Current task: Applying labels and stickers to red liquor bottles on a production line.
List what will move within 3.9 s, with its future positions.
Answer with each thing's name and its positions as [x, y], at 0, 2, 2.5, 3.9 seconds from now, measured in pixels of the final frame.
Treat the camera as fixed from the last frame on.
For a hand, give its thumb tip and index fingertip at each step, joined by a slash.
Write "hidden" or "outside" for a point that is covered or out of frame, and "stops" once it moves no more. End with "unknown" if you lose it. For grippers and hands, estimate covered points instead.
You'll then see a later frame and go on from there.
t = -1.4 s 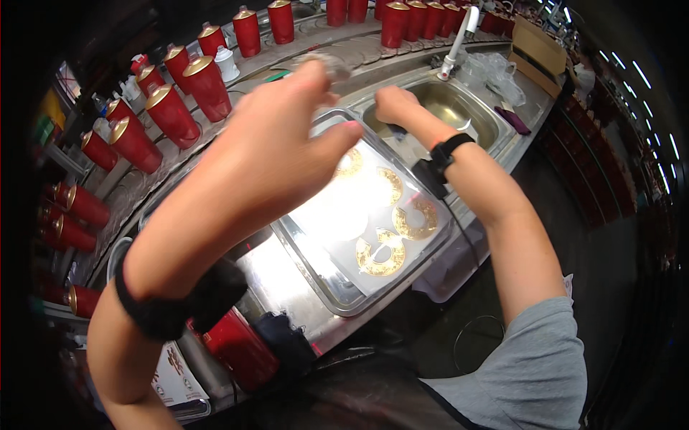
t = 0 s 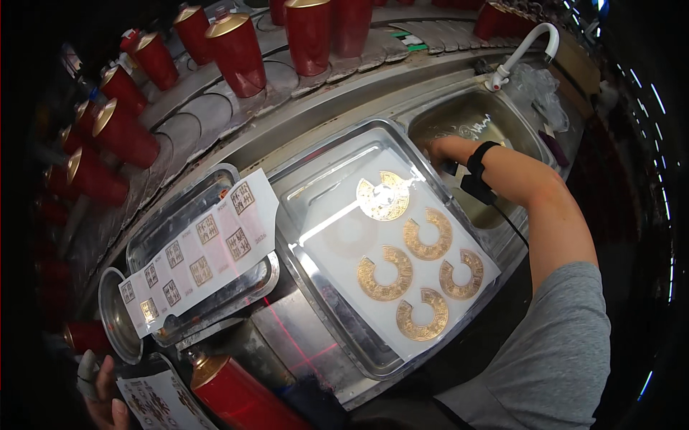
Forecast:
white decal sheet with square gold labels: hidden [464, 147] [421, 97] [176, 249]
small dark blue squeegee: hidden [493, 152] [497, 117] [381, 174]
left hand: [120, 399]/[93, 354] [155, 425]/[126, 379] [284, 256]/[223, 131] [94, 280]/[98, 250]
right hand: [436, 172]/[423, 154] [468, 124]/[462, 117] [450, 54]/[428, 41] [328, 147]/[321, 146]

